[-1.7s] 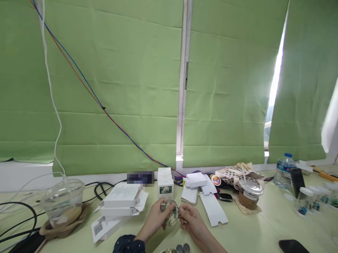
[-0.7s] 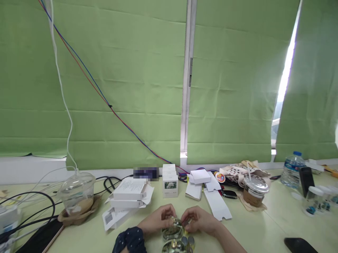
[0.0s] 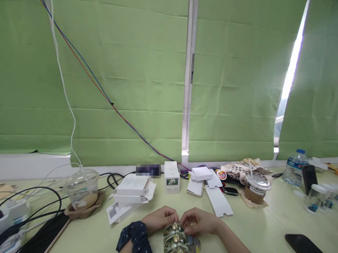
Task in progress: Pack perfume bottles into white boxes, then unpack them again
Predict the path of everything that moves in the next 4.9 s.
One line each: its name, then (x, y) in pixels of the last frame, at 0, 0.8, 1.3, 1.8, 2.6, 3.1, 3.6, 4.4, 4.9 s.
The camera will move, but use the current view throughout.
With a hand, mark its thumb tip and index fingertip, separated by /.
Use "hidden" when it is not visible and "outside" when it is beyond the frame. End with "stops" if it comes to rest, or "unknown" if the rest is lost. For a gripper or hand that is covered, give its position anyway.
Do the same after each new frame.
round glass perfume bottle with gold sprayer: (174, 233) outside stops
silver perfume cap: (184, 228) (193, 237) (193, 237) (193, 237) (193, 237) (193, 237) (193, 237) hidden hidden
white perfume box: (172, 181) (172, 181) (172, 181) (172, 181) (172, 181) (172, 181) (172, 181) (179, 197) (175, 206)
left hand: (176, 217)/(176, 227) (180, 201)/(180, 225) (183, 208)/(180, 227) (186, 224)/(179, 236) (179, 206)/(172, 213) (167, 197)/(164, 193) (169, 202)/(166, 186) (177, 215)/(177, 200) (178, 222)/(172, 195)
right hand: (185, 235)/(181, 229) (184, 219)/(187, 226) outside/(187, 238) outside/(192, 249) outside (185, 203)/(188, 200) (177, 199)/(182, 180) (187, 190)/(185, 190) (186, 203)/(188, 197)

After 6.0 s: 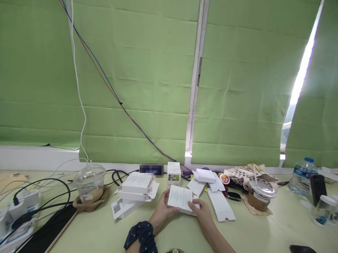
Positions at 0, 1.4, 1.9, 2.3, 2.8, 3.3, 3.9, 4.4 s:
white perfume box: (181, 200) (182, 202) (182, 202) (183, 201) (183, 193) (181, 195) (164, 178) (141, 168)
white cardboard insert: hidden hidden hidden hidden hidden (191, 217) (185, 198) (209, 181)
left hand: (180, 209)/(172, 190) (176, 202)/(172, 197) (177, 201)/(172, 200) (177, 200)/(173, 198) (180, 194)/(175, 186) (175, 187)/(174, 183) (158, 174)/(157, 173) (135, 168)/(133, 169)
right hand: (188, 202)/(191, 203) (190, 201)/(191, 202) (191, 200)/(191, 201) (191, 200)/(192, 201) (193, 197)/(192, 199) (192, 198)/(190, 198) (191, 197)/(190, 198) (213, 182)/(214, 185)

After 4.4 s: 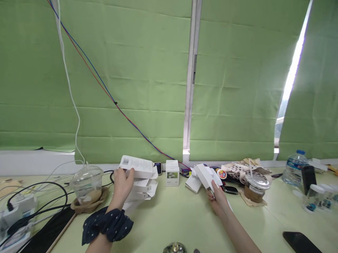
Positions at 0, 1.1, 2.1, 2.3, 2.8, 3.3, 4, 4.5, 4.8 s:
white perfume box: (138, 167) (140, 178) (136, 181) stops
white cardboard insert: (206, 177) (211, 175) (211, 185) stops
round glass perfume bottle with silver sprayer: hidden (209, 185) (178, 202) (174, 200) (170, 202) (171, 208) (167, 212) (157, 219) (171, 228)
silver perfume cap: hidden hidden (191, 211) (187, 206) (181, 208) (184, 200) (185, 220) (187, 237) (190, 245)
left hand: (133, 168)/(131, 168) (147, 169)/(144, 172) (183, 203)/(181, 197) (179, 195)/(177, 193) (176, 191)/(175, 195) (176, 210)/(177, 198) (162, 218)/(167, 207) (152, 223)/(166, 213) (176, 228)/(178, 220)
right hand: (211, 178)/(211, 180) (209, 177)/(214, 180) (182, 192)/(180, 208) (183, 194)/(183, 207) (179, 204)/(176, 211) (184, 199)/(185, 198) (183, 236)/(181, 218) (184, 241)/(183, 241) (186, 244)/(187, 245)

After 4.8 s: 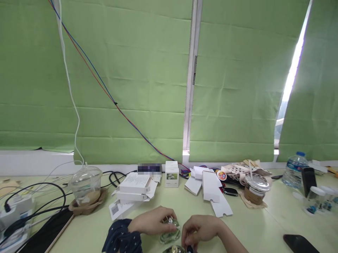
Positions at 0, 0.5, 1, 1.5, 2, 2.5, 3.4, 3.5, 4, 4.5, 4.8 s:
round glass perfume bottle with silver sprayer: (170, 231) (178, 239) (178, 243) (177, 247) stops
white perfume box: (172, 176) (172, 176) (171, 176) (177, 211) (174, 209) (174, 209) (182, 201) (183, 200) (180, 199) (175, 197) (173, 194)
left hand: (175, 230)/(178, 222) (177, 225)/(187, 231) unknown
right hand: (185, 247)/(186, 248) (179, 185)/(179, 172) (177, 189)/(175, 180) (184, 211)/(188, 203) (186, 210)/(183, 198) (188, 212)/(187, 201) (190, 194)/(192, 196) (191, 195)/(194, 195) (190, 195)/(190, 196) (187, 196)/(183, 197) (187, 196)/(184, 197)

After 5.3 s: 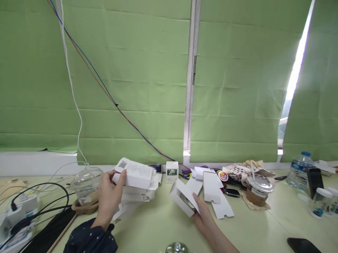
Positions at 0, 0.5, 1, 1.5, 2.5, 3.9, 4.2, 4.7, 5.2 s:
white cardboard insert: (184, 197) (187, 196) (188, 199) (195, 158) (192, 168) stops
round glass perfume bottle with silver sprayer: (185, 200) (188, 195) (190, 197) (192, 200) (172, 207) (173, 239) (173, 241) (174, 240) (173, 243)
silver perfume cap: hidden hidden hidden (199, 209) (183, 207) (191, 251) outside hidden hidden
left hand: (125, 170)/(119, 172) (123, 173)/(115, 178) (187, 191)/(184, 182) (200, 182)/(191, 159) (178, 204)/(171, 206) (172, 218)/(176, 231) (172, 221)/(175, 231) (172, 224)/(176, 231) (171, 220)/(176, 232)
right hand: (193, 193)/(190, 195) (195, 191)/(194, 194) (195, 192)/(191, 195) (197, 190)/(197, 201) (184, 207)/(186, 207) outside/(191, 249) outside/(191, 250) outside (180, 224)/(184, 222)

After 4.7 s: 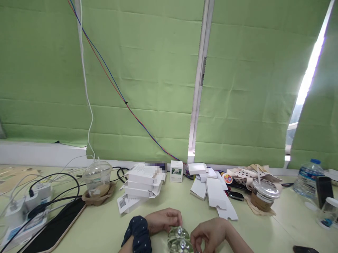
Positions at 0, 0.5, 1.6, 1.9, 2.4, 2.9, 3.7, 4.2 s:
white perfume box: (176, 171) (176, 171) (179, 187) (182, 199) (182, 205) stops
left hand: (178, 220)/(181, 227) (177, 216)/(181, 228) (174, 198)/(169, 197) (179, 216)/(174, 189) (183, 223)/(177, 194) (182, 221)/(176, 193) (176, 208)/(173, 196) (176, 209)/(174, 198)
right hand: outside (184, 221)/(188, 219) (186, 190)/(184, 186) (189, 206)/(191, 200) (192, 207)/(196, 196) (194, 201)/(195, 203) (190, 208)/(192, 206) (190, 207)/(193, 208)

